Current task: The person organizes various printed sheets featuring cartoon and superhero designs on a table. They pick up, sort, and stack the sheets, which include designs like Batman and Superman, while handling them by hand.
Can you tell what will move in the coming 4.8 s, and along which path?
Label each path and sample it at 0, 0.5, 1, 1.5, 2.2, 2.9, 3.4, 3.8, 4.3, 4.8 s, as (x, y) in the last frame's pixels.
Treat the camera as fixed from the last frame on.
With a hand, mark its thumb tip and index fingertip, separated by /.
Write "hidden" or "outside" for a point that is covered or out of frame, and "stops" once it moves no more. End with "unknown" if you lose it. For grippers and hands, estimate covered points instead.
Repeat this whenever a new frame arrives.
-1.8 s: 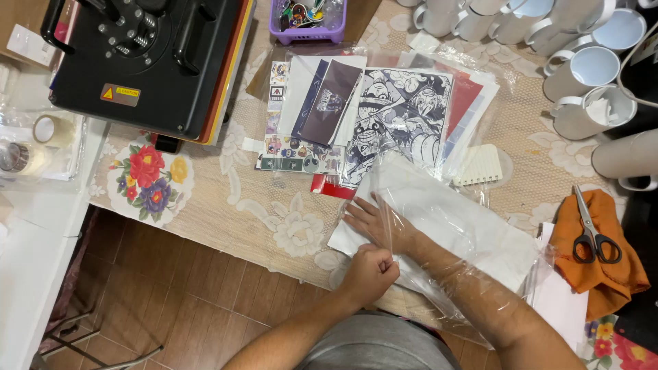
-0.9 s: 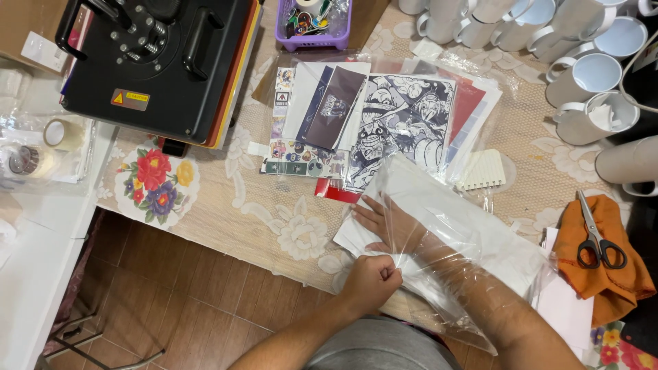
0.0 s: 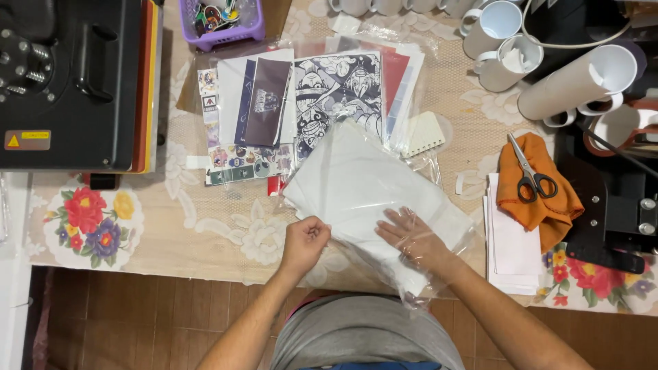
clear plastic bag of white sheets: (375, 206) (375, 209) (380, 208) (374, 214) (371, 219) (350, 212) (382, 230) (382, 230) (403, 229) (375, 221)
stack of prints with dark Derry clown poster: hidden hidden hidden hidden hidden (451, 242) outside (407, 218) (276, 190) (209, 170)
left hand: (327, 230)/(327, 237) (323, 226)/(318, 237) (323, 163)/(310, 158) (307, 177)/(301, 176) (290, 188)/(292, 189) (290, 200)/(288, 195) (367, 155)/(392, 166) (304, 146)/(342, 164) (225, 221)/(231, 205) (178, 224)/(179, 207)
right hand: (389, 252)/(376, 230) (446, 269)/(405, 255) (434, 240)/(461, 239) (413, 222)/(434, 220) (411, 220)/(421, 217) (519, 256)/(522, 240) outside/(544, 312) (470, 319)/(460, 307) (443, 226)/(501, 217) (441, 227)/(449, 221)

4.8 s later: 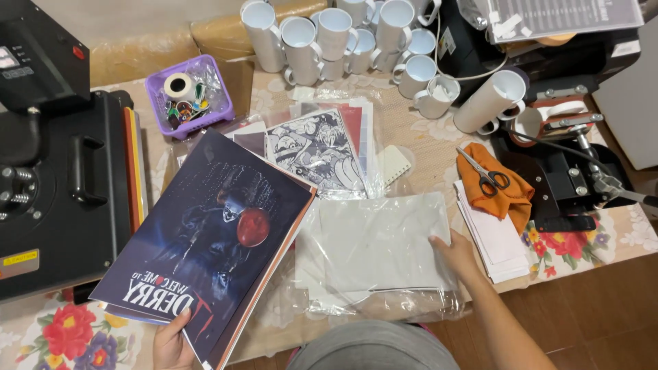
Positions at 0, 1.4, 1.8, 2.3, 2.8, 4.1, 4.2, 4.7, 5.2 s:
clear plastic bag of white sheets: (375, 250) (495, 29) (495, 29) (495, 29) (495, 29) (495, 29) (495, 29) hidden hidden
stack of prints with dark Derry clown poster: (208, 247) (356, 201) (419, 198) (398, 212) (357, 251) (435, 235) (442, 231) (425, 226) (432, 212)
red folder of plastic sleeves: (319, 154) (319, 154) (319, 154) (319, 154) (319, 154) (319, 154) (319, 154) (308, 179) (306, 228)
left hand: (188, 309)/(184, 292) (341, 273)/(333, 262) (348, 277)/(340, 252) (321, 270)/(311, 247) (339, 263)/(303, 230) (280, 253)/(254, 250) (261, 259)/(238, 277) (264, 249)/(262, 247) (273, 317)/(279, 330)
right hand: (433, 237)/(436, 231) (407, 235)/(391, 221) (426, 224)/(429, 208) (403, 234)/(408, 220) (390, 258)/(389, 224) (455, 242)/(452, 235) (455, 242)/(452, 232) (445, 229)/(447, 221) (454, 215)/(464, 212)

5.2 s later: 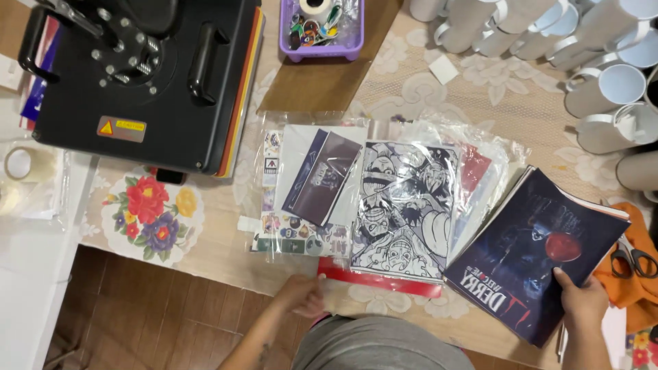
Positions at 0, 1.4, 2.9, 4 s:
plastic sleeve with sticker sheets: (300, 221) (303, 199) (371, 193) (427, 200)
plastic sleeve with purple and white prints: (321, 177) (314, 178) (369, 171) hidden
left hand: (322, 275)/(323, 290) (265, 205)/(264, 204) (376, 248)/(383, 221) (353, 215)/(354, 205)
right hand: (557, 269)/(571, 271) (328, 257)/(338, 226) (400, 197)/(387, 192) (369, 203)/(361, 188)

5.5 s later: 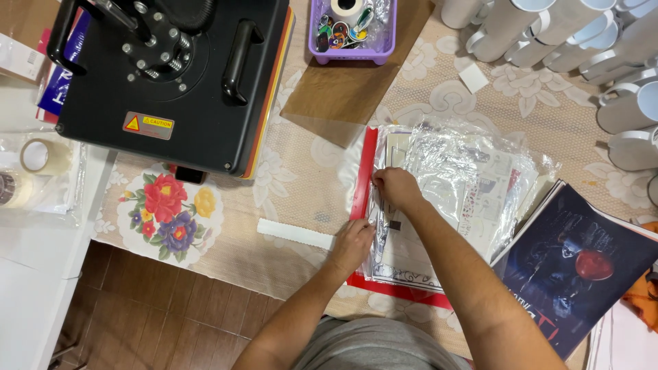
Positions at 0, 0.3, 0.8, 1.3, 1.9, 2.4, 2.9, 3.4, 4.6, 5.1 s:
left hand: (374, 231)/(374, 231) (375, 220)/(374, 220) (376, 207)/(369, 213) (368, 211)/(371, 189) (368, 212)/(372, 190) (369, 214)/(377, 192) (366, 215)/(375, 192) (365, 229)/(370, 218) (361, 224)/(376, 213) (358, 225)/(375, 215)
right hand: (378, 185)/(376, 185) (382, 189)/(378, 184) (379, 190)/(375, 184) (376, 197)/(377, 194) (371, 203)/(371, 198) (371, 220)/(372, 203) (369, 220)/(370, 203) (373, 225)/(372, 204) (370, 230)/(370, 225) (362, 246)/(366, 230)

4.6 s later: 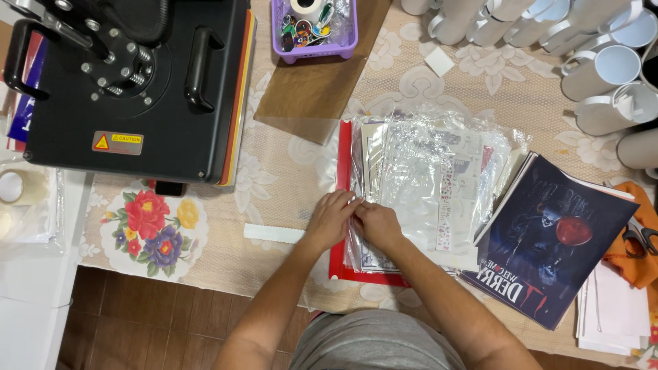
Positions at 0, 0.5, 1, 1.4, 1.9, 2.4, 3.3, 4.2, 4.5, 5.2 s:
plastic sleeve with sticker sheets: (430, 192) (430, 192) (430, 192) (430, 192) (430, 192) (437, 189) (434, 194) (429, 199) (445, 195) (563, 207)
left hand: (345, 215)/(359, 202) (343, 216)/(358, 204) (353, 228)/(357, 218) (358, 235)/(355, 218) (361, 235)/(356, 218) (361, 236)/(357, 219) (361, 240)/(360, 226) (441, 262)/(442, 241) (456, 254)/(439, 226) (436, 278)/(443, 241)
right hand: (356, 220)/(357, 215) (351, 237)/(353, 221) (365, 222)/(364, 217) (357, 192)/(359, 188) (357, 178)/(357, 167) (356, 184)/(358, 168) (384, 173)/(395, 162) (481, 196)/(484, 202) (498, 190)/(493, 186) (616, 221)/(630, 215)

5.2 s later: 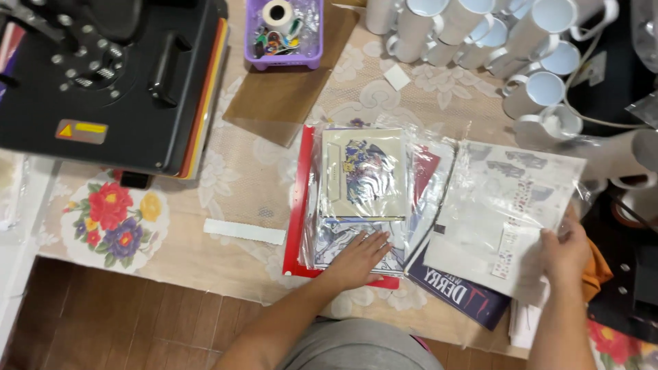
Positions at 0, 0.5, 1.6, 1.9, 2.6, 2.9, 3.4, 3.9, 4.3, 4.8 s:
plastic sleeve with sticker sheets: (506, 218) (497, 222) (497, 222) (497, 222) (497, 222) (497, 222) (497, 222) (497, 222) (493, 219) (490, 217)
plastic sleeve with purple and white prints: (362, 177) (362, 177) (289, 176) (268, 178) (272, 176) (273, 176) (276, 179) (264, 183) stops
plastic sleeve with black-and-white manga print: (355, 234) (355, 234) (355, 234) (355, 234) (365, 207) (368, 207) (364, 212) (358, 211) (363, 212) (365, 216)
left hand: (383, 278)/(391, 243) (383, 269)/(380, 270) (247, 178)/(268, 178) (230, 196)/(230, 191) (263, 202)/(245, 190) (211, 206)/(185, 205) (217, 223)/(217, 221) (201, 226)/(197, 221) (388, 240)/(390, 223) (469, 212)/(458, 195)
right hand: (545, 231)/(557, 225) (400, 239)/(412, 231) (292, 217)/(293, 202) (279, 242)/(284, 210) (397, 222)/(423, 207) (407, 203)/(425, 198) (399, 222)/(405, 222) (411, 221)/(413, 214) (502, 250)/(540, 242) (484, 255)/(511, 243)

